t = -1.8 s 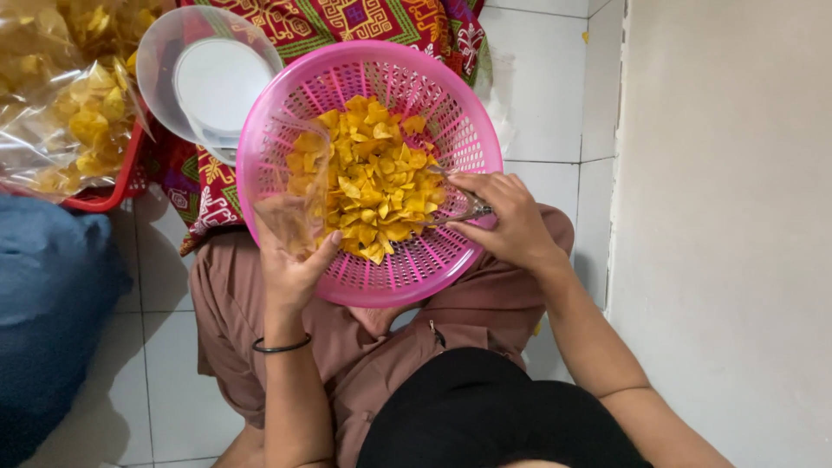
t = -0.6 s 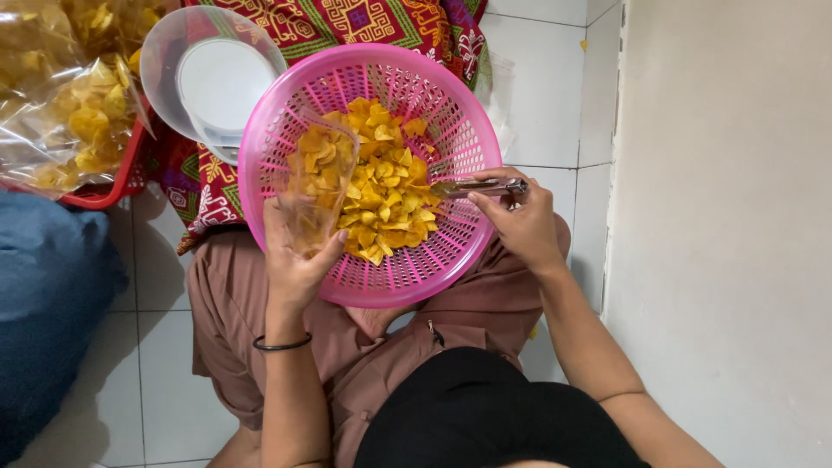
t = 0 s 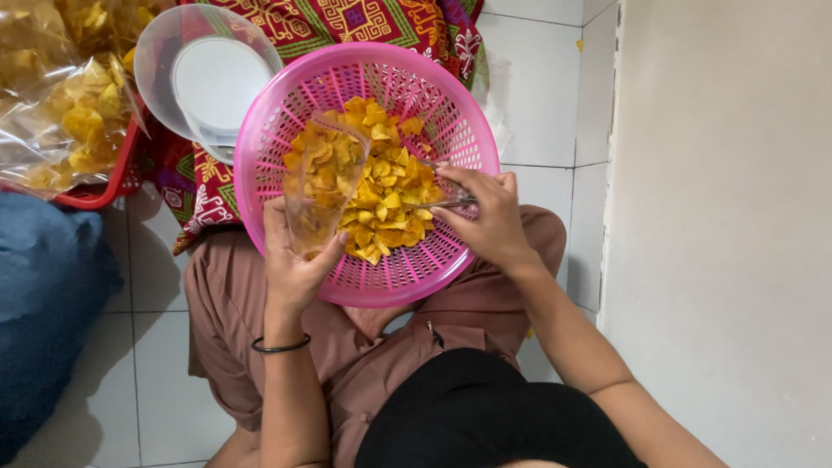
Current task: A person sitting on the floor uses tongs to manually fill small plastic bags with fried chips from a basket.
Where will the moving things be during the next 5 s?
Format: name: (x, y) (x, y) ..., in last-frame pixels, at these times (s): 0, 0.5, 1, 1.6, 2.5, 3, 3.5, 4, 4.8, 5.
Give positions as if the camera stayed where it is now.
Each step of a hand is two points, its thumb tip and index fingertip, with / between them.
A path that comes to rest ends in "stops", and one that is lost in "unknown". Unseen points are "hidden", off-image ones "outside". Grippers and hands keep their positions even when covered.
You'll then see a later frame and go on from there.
metal tongs: (449, 195) (468, 183) (442, 206) (484, 180) (553, 180) (566, 231) (580, 238) (503, 192) (416, 207) (395, 219)
small clear plastic bag with chips: (322, 186) (327, 184) (334, 188) (346, 188) (361, 201) (360, 209) (365, 203) (334, 188) (260, 195) (261, 195)
left hand: (351, 237)/(310, 209) (352, 237)/(308, 206) (352, 235)/(308, 205) (350, 237)/(309, 207) (360, 236)/(315, 207) (355, 235)/(313, 205) (364, 239)/(320, 210) (349, 231)/(299, 204) (316, 227)/(258, 209) (319, 226)/(259, 208)
right hand: (430, 209)/(437, 173) (456, 194)/(464, 174) (418, 213)/(434, 185) (471, 188)/(483, 174) (565, 184)/(584, 173) (568, 249)/(602, 231) (567, 257)/(614, 233) (473, 216)/(517, 163) (399, 228)/(406, 184) (379, 238)/(380, 189)

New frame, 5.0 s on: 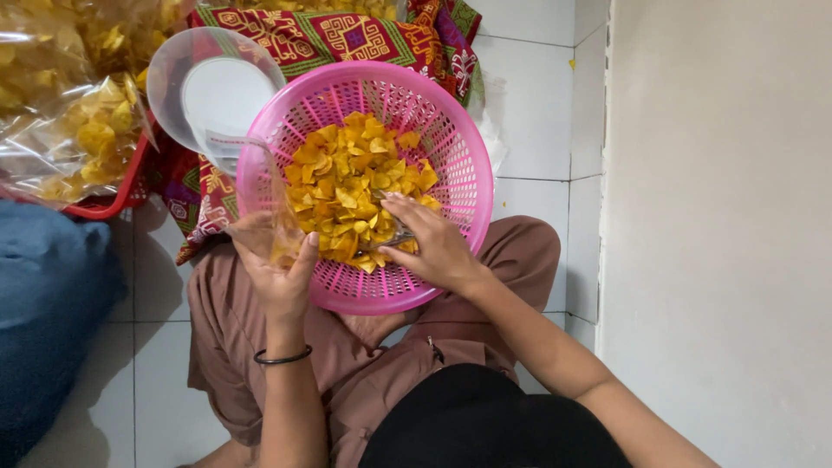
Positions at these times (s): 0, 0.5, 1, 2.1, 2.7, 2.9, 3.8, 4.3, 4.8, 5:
metal tongs: (397, 230) (429, 205) (441, 201) (485, 206) (594, 210) (570, 213) (553, 226) (538, 215) (536, 232) (555, 221)
small clear plastic bag with chips: (268, 208) (263, 204) (266, 204) (326, 199) (368, 207) (366, 211) stops
left hand: (323, 237)/(266, 220) (325, 239)/(270, 219) (324, 237)/(268, 218) (342, 241)/(298, 222) (356, 237)/(313, 215) (357, 237)/(317, 217) (361, 240)/(320, 216) (361, 245)/(326, 221) (353, 245)/(316, 219) (350, 242)/(312, 220)
right hand: (382, 249)/(382, 201) (418, 216)/(420, 194) (420, 215)/(428, 186) (476, 215)/(484, 198) (621, 229)/(638, 201) (589, 225)/(608, 204) (559, 252)/(588, 206) (530, 247)/(566, 198) (514, 276)/(564, 209) (541, 262)/(597, 194)

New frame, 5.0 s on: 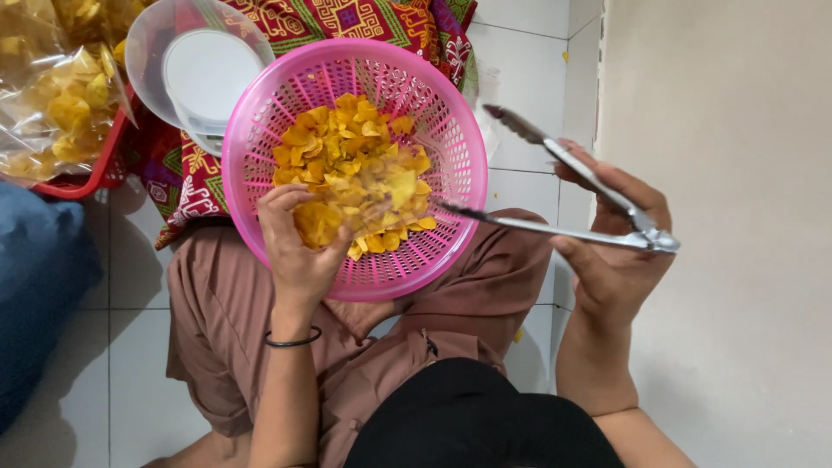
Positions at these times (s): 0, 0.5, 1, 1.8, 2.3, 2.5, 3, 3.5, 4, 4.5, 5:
metal tongs: (566, 202) (415, 190) (412, 200) (552, 165) (564, 195) (544, 209) (528, 211) (589, 196) (568, 193) (466, 183) (418, 175)
small clear plastic bag with chips: (361, 195) (302, 176) (317, 176) (352, 181) (369, 195) (368, 196) (369, 199) (310, 164) (262, 199) (235, 198) (243, 199)
left hand: (347, 221)/(309, 196) (324, 216)/(274, 196) (334, 215)/(283, 194) (343, 216)/(300, 198) (361, 219)/(325, 197) (361, 218)/(323, 199) (365, 226)/(329, 199) (352, 227)/(345, 202) (341, 249)/(335, 181) (312, 206)/(286, 180) (314, 209)/(288, 186)
right hand: (548, 243)/(610, 175) (399, 212)/(409, 159) (403, 215)/(400, 189) (569, 173)/(579, 154) (564, 210)/(598, 187) (536, 224)/(572, 205) (524, 235)/(562, 209) (603, 225)/(631, 193) (573, 213)/(605, 181) (447, 201)/(473, 159) (409, 193)/(415, 154)

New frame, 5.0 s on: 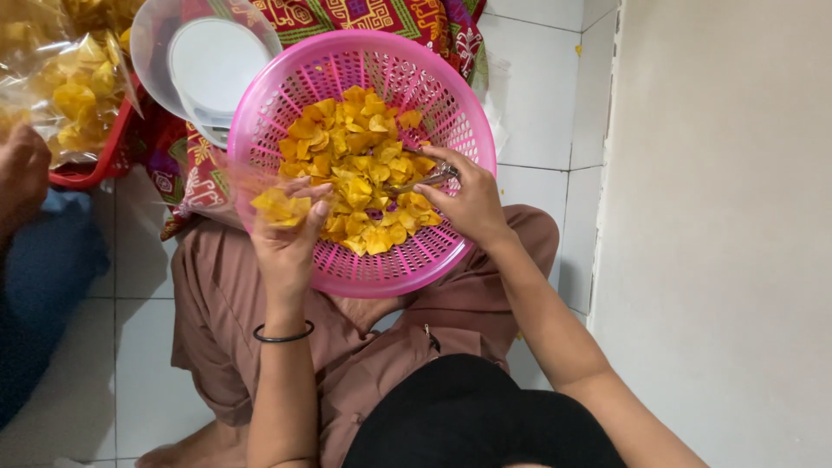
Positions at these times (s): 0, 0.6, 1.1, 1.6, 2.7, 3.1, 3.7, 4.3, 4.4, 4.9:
metal tongs: (426, 173) (456, 171) (561, 179) (569, 217) (462, 211) (462, 201) (433, 201) (425, 216) stops
small clear plastic bag with chips: (251, 195) (251, 198) (378, 199) (401, 211) (210, 116) (262, 63) (246, 67) stops
left hand: (322, 206)/(296, 182) (324, 207)/(298, 184) (384, 227)/(368, 199) (387, 238)/(378, 201) (253, 130)/(212, 91) (231, 69)/(232, 39) (233, 179)/(221, 145) (240, 169)/(225, 143) (240, 170)/(228, 147) (241, 170)/(230, 148)
right hand: (417, 191)/(423, 152) (447, 181)/(455, 160) (574, 192)/(592, 168) (579, 241)/(605, 209) (451, 227)/(468, 192) (456, 221)/(472, 183) (426, 222)/(439, 182) (419, 233)/(426, 196) stops

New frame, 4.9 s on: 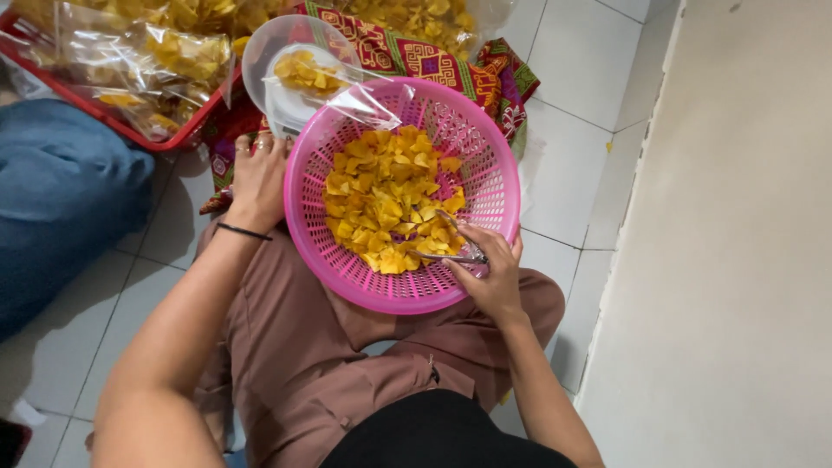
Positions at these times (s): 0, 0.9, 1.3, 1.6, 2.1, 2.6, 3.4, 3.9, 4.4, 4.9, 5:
metal tongs: (455, 250) (457, 246) (465, 239) (463, 238) (493, 213) (478, 221) (485, 214) (486, 209) (487, 212) (496, 213) (498, 214)
small clear plastic bag with chips: (330, 85) (330, 85) (330, 85) (330, 85) (330, 85) (330, 85) (305, 65) (302, 106) (294, 97) (268, 63) (238, 40)
pink plastic basket of chips: (403, 195) (403, 195) (409, 197) (413, 200) (436, 185) (436, 187) (433, 188) (430, 187) (424, 175) stops
left hand: (294, 165)/(289, 144) (300, 173)/(296, 153) (310, 184)/(295, 148) (313, 188)/(298, 147) (304, 192)/(297, 147) (274, 156)/(271, 143) (300, 77)/(305, 46) (280, 105)/(294, 85) (275, 95)/(280, 74) (256, 66)/(253, 52) (212, 41)/(204, 23)
right hand: (442, 261)/(458, 229) (445, 265)/(458, 231) (455, 263)/(473, 222) (457, 259)/(477, 219) (485, 226)/(512, 200) (470, 243)/(496, 212) (476, 224)/(503, 205) (477, 222)/(506, 199) (475, 229)/(504, 201) (483, 229)/(513, 203) (483, 228)/(515, 202)

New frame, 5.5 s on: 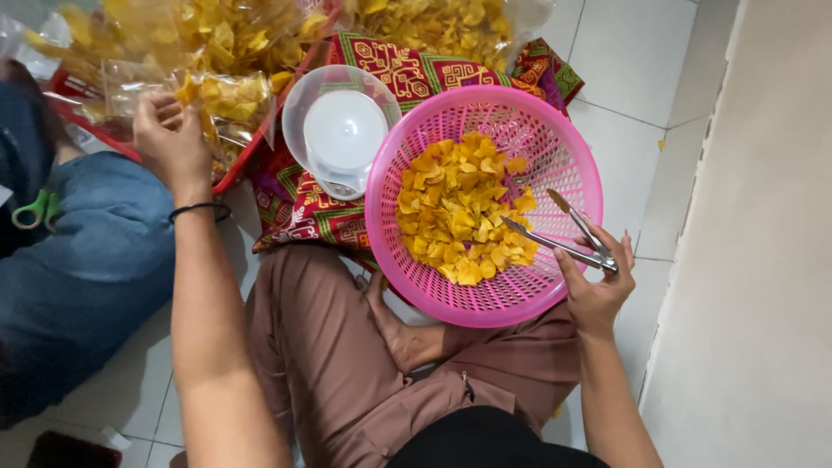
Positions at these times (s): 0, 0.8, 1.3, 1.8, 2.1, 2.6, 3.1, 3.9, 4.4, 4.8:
metal tongs: (569, 235) (522, 301) (663, 237) hidden hidden hidden hidden (805, 269) (690, 265) (658, 267)
small clear plastic bag with chips: (195, 101) (294, 114) stops
empty clear plastic bag: hidden hidden hidden hidden hidden hidden hidden (723, 235) (596, 224) (569, 252)
left hand: (191, 110)/(176, 102) (497, 355)/(426, 218) (492, 306)/(474, 219) (475, 264)/(472, 227) (470, 260)/(471, 227) (474, 262)/(479, 231) (473, 260)/(477, 231) (533, 294)/(539, 252) (538, 288)/(545, 281) (538, 287)/(526, 288)
right hand: (554, 253)/(587, 227) (519, 339)/(544, 303) (610, 252)/(632, 234) (574, 186)/(575, 193) (571, 186)/(571, 193) (567, 207)/(566, 213) (574, 206)/(572, 211) (775, 238)/(771, 237) (652, 251)/(649, 252) (623, 278)/(609, 256)

